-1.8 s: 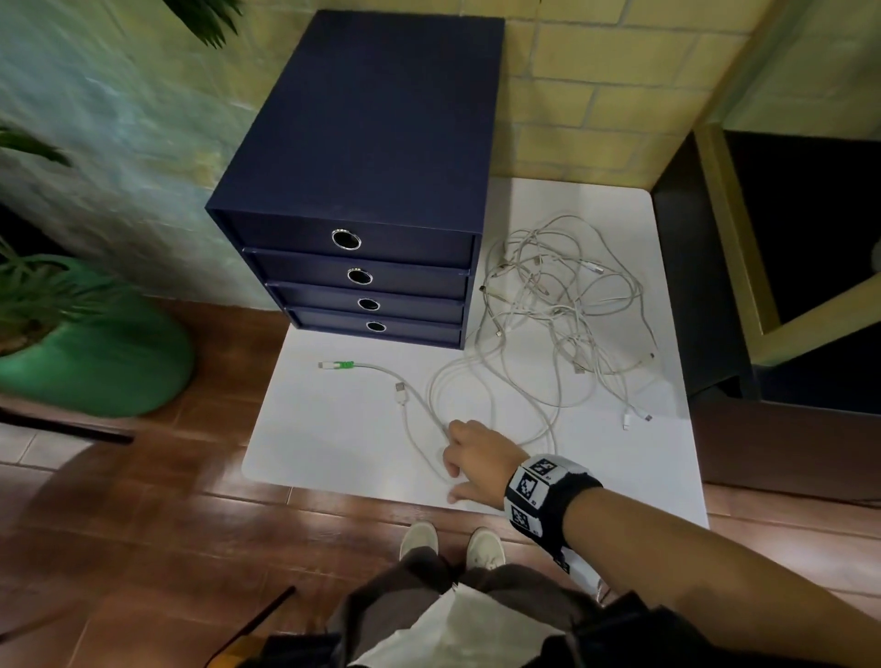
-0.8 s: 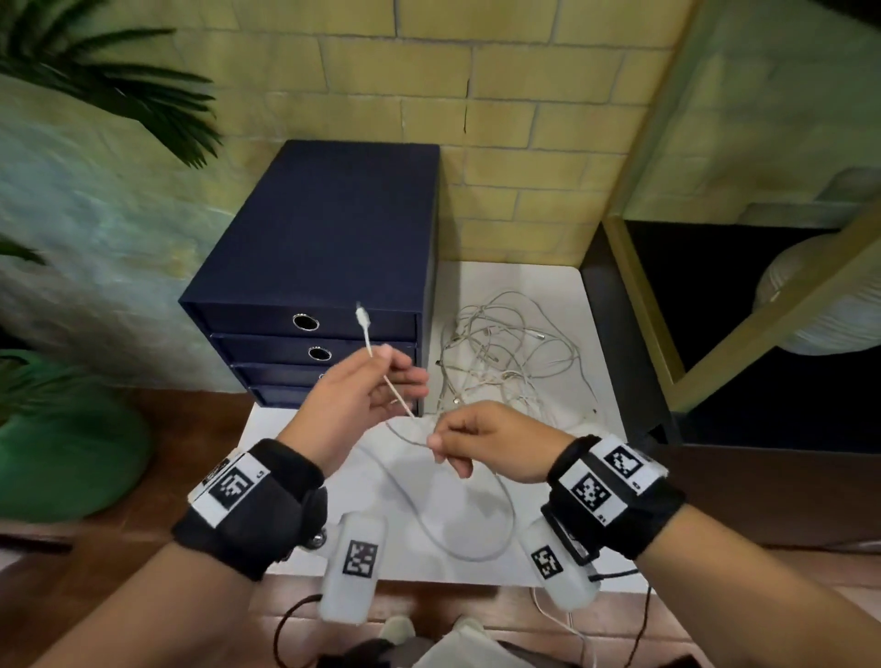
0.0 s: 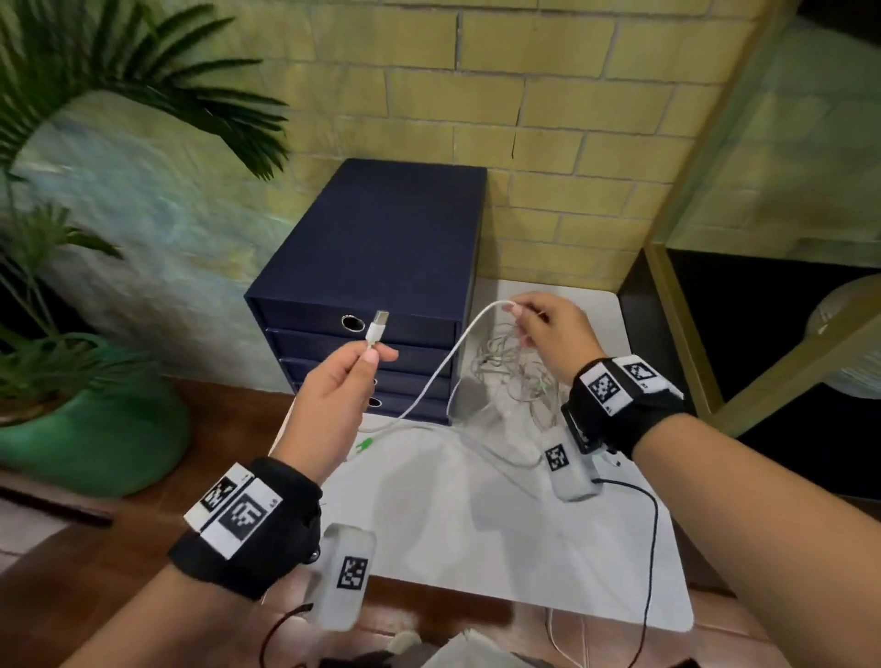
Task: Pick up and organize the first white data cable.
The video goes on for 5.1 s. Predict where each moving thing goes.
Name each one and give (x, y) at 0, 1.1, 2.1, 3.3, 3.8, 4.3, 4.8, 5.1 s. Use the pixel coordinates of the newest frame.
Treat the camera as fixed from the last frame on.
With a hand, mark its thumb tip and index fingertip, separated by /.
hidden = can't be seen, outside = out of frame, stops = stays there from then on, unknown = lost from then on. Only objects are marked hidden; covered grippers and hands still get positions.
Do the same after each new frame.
white data cable with green tag: (420, 397) (471, 322) (507, 313) (470, 477) (472, 476) (479, 468) (483, 455) (484, 456)
white data cable: (512, 386) (512, 386) (512, 386) (521, 401) (535, 383) (544, 356) (520, 390) (521, 391)
left hand: (369, 350)/(396, 355) (419, 275)/(440, 284) (426, 292)/(443, 292) (437, 325)/(457, 329) (454, 336)/(470, 329) (473, 318)/(488, 321) (495, 328)/(501, 334) (504, 333)/(518, 330)
right hand: (512, 306)/(503, 310) (521, 432)/(517, 439) (576, 324)/(555, 323) (563, 430)/(556, 403) (569, 361)/(557, 352) (560, 297)/(547, 305) (496, 346)/(505, 351) (498, 347)/(514, 354)

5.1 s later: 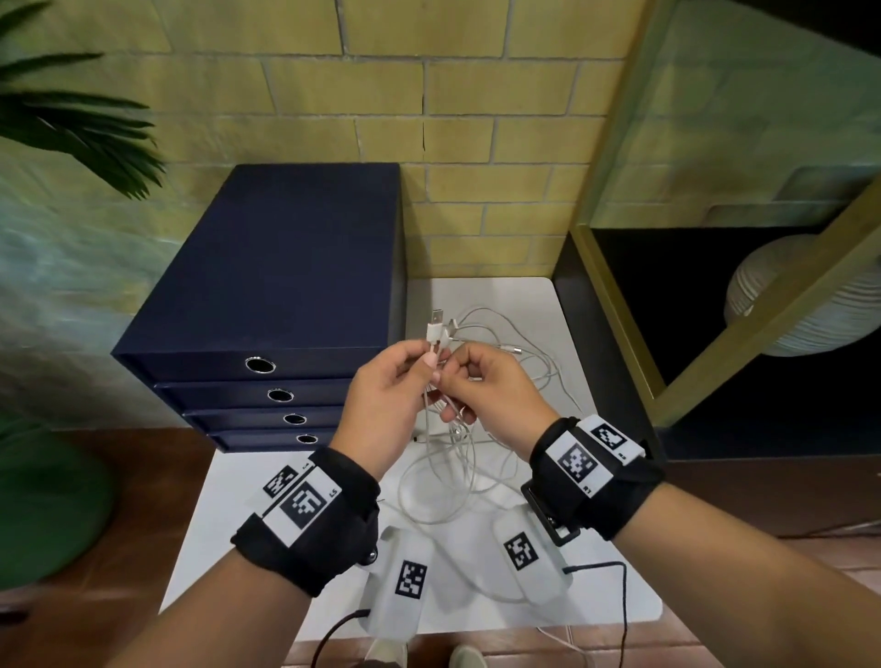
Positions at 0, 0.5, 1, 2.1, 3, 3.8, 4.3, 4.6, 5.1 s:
white data cable with green tag: (427, 503) (417, 526) (397, 551) (435, 548) (439, 535) (434, 546) (397, 518) (408, 502) (411, 539)
white data cable: (454, 434) (431, 395) (433, 388) (471, 377) (464, 290) (478, 475) (424, 493) (416, 465) (451, 477)
left hand: (433, 355)/(447, 351) (348, 324)/(366, 341) (300, 327)/(317, 375) (421, 344)/(439, 348) (377, 381)/(416, 358) (361, 334)/(390, 380) (364, 330)/(386, 383) (311, 340)/(333, 391) (325, 349)/(327, 397)
right hand: (429, 371)/(447, 377) (476, 394)/(470, 415) (504, 350)/(494, 364) (499, 395)/(492, 414) (559, 339)/(540, 330) (574, 475)/(558, 457) (422, 491)/(401, 492) (427, 466)/(451, 501) (521, 454)/(551, 477)

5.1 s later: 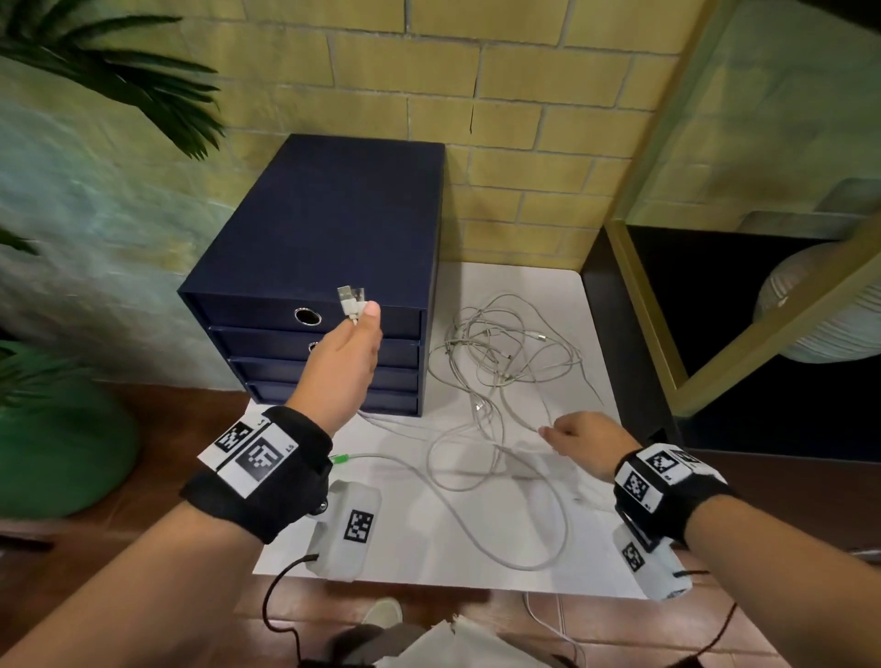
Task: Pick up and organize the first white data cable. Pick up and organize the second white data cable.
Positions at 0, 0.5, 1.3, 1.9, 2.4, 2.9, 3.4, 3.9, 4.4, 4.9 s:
white data cable with green tag: (440, 482) (444, 477) (463, 449) (471, 448) (479, 449) (494, 446) (489, 462) (488, 470) (486, 466) (479, 451)
white data cable: (475, 441) (470, 475) (492, 444) (505, 441) (523, 440) (530, 433) (512, 445) (497, 444) (490, 425) (472, 401)
white data cable: (512, 347) (512, 347) (512, 347) (511, 341) (520, 306) (478, 249) (480, 308) (466, 335) (468, 311) (486, 292)
left hand: (376, 301)/(373, 347) (408, 306)/(403, 360) (461, 338)/(454, 387) (464, 336)/(462, 383) (466, 293)/(477, 317) (444, 198)/(474, 206) (477, 236)/(487, 266) (456, 207)/(478, 238) (437, 201)/(466, 224) (340, 147)/(370, 167)
right hand: (542, 428)/(568, 453) (510, 459)/(516, 444) (515, 347)/(529, 331) (530, 336)/(526, 331) (555, 251)/(547, 249) (546, 135)/(536, 123) (492, 202)/(488, 182) (469, 248)/(467, 220) (461, 302)/(467, 316) (583, 307)/(578, 324)

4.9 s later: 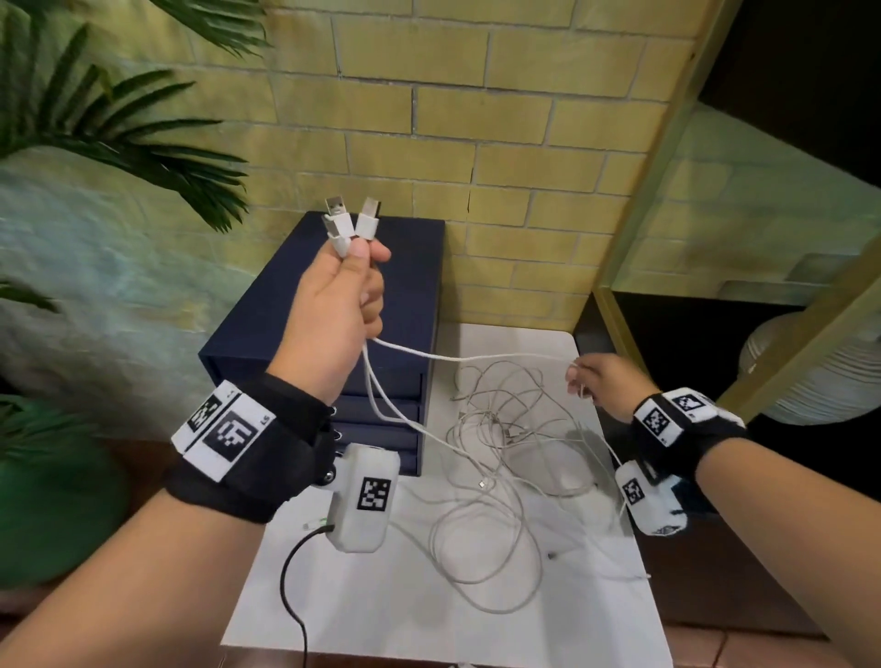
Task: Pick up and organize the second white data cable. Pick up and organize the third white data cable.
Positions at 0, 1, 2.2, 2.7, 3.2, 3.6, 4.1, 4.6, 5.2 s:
white data cable with green tag: (475, 510) (465, 492) (479, 327) (474, 253) (492, 302) (481, 512) (471, 481) (459, 461) (482, 459)
white data cable: (468, 461) (458, 464) (486, 321) (481, 253) (499, 305) (494, 519) (488, 484) (475, 462) (498, 460)
white data cable: (482, 358) (451, 435) (494, 316) (489, 251) (506, 310) (512, 527) (505, 490) (489, 467) (512, 462)
white data cable: (507, 420) (507, 420) (507, 420) (507, 420) (507, 420) (507, 420) (507, 420) (512, 424) (521, 396)
left hand: (357, 240)/(382, 256) (388, 249)/(415, 267) (507, 340)/(462, 296) (409, 230)/(424, 246) (429, 269)/(427, 270) (430, 293)/(397, 308) (454, 337)/(437, 360) (451, 344)/(437, 364) (457, 322)/(458, 360)
right hand: (573, 369)/(568, 386) (414, 442)/(394, 399) (499, 316)/(500, 336) (531, 332)/(535, 355) (555, 364)/(579, 422) (592, 557)/(605, 544) (548, 456)/(551, 456) (541, 437)/(533, 428) (542, 375)/(532, 378)

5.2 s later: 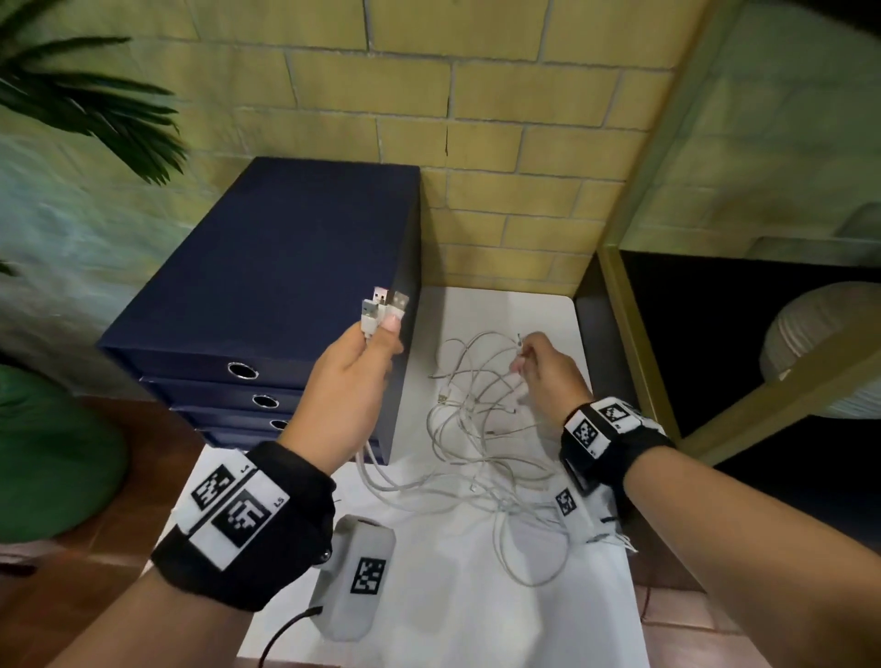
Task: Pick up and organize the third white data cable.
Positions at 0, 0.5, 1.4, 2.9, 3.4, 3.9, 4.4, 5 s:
white data cable with green tag: (420, 489) (429, 482) (412, 487) (350, 494) (351, 501) (358, 498) (397, 523) (386, 482)
white data cable: (440, 490) (452, 481) (432, 485) (377, 500) (379, 496) (386, 494) (425, 522) (413, 486)
white data cable: (461, 490) (476, 480) (454, 488) (404, 505) (405, 498) (413, 497) (452, 526) (441, 495)
white data cable: (489, 393) (497, 341) (413, 418) (426, 396) (448, 284) (400, 260) (415, 324) (448, 285)
left hand: (393, 312)/(400, 357) (390, 294)/(426, 303) (412, 303)/(445, 327) (255, 234)/(281, 300) (263, 244)/(289, 306) (297, 244)/(299, 294) (403, 311)/(409, 335) (317, 230)/(317, 261)
right hand: (525, 358)/(513, 361) (518, 217)/(527, 173) (426, 312)/(444, 274) (552, 368)/(547, 379) (576, 225)/(553, 239) (498, 187)/(519, 191) (461, 309)/(469, 319) (613, 303)/(608, 368)

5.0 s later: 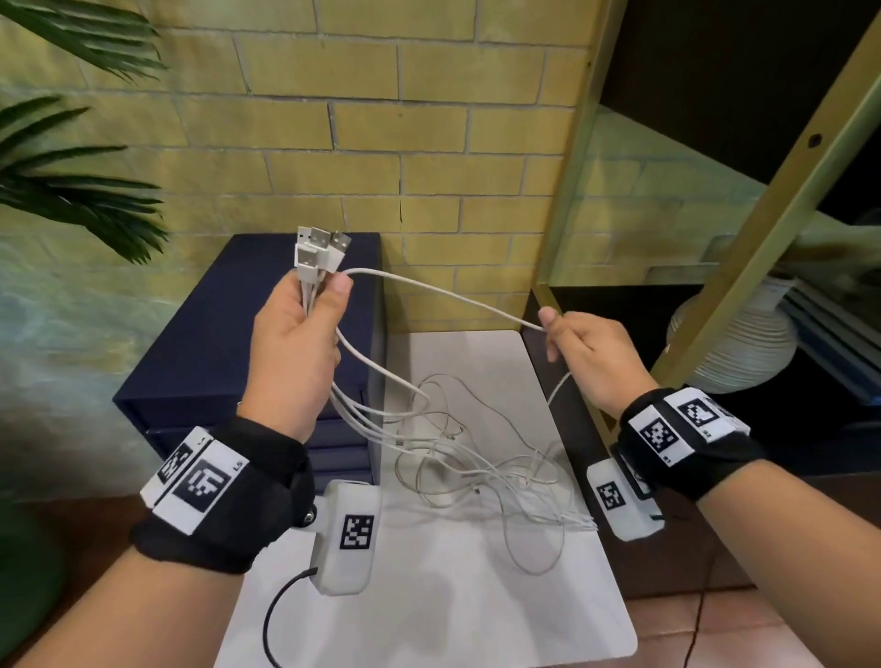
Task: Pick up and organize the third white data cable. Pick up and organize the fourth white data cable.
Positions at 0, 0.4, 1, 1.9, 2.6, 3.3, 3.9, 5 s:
white data cable with green tag: (406, 443) (397, 446) (388, 459) (374, 483) (375, 543) (341, 508) (337, 496) (407, 448)
white data cable: (427, 443) (418, 440) (409, 453) (394, 472) (393, 540) (354, 507) (349, 493) (421, 450)
white data cable: (447, 446) (439, 443) (430, 458) (415, 471) (411, 533) (367, 502) (362, 488) (438, 454)
white data cable: (440, 292) (431, 298) (427, 313) (469, 471) (422, 521) (376, 491) (371, 480) (452, 458)
thin white data cable: (468, 430) (468, 430) (468, 430) (468, 430) (468, 430) (380, 396) (367, 393) (363, 352)
left hand: (341, 271)/(349, 289) (307, 257)/(307, 271) (321, 279)/(324, 294) (315, 302)/(297, 335) (382, 387)/(361, 408) (353, 367)/(335, 392) (341, 370)/(325, 390) (374, 269)/(398, 299)
right hand: (544, 309)/(550, 359) (551, 366)/(535, 376) (530, 369)/(529, 383) (596, 517)/(597, 514) (472, 475)/(468, 471) (413, 460)/(388, 438) (409, 433)/(399, 434) (390, 259)/(393, 250)

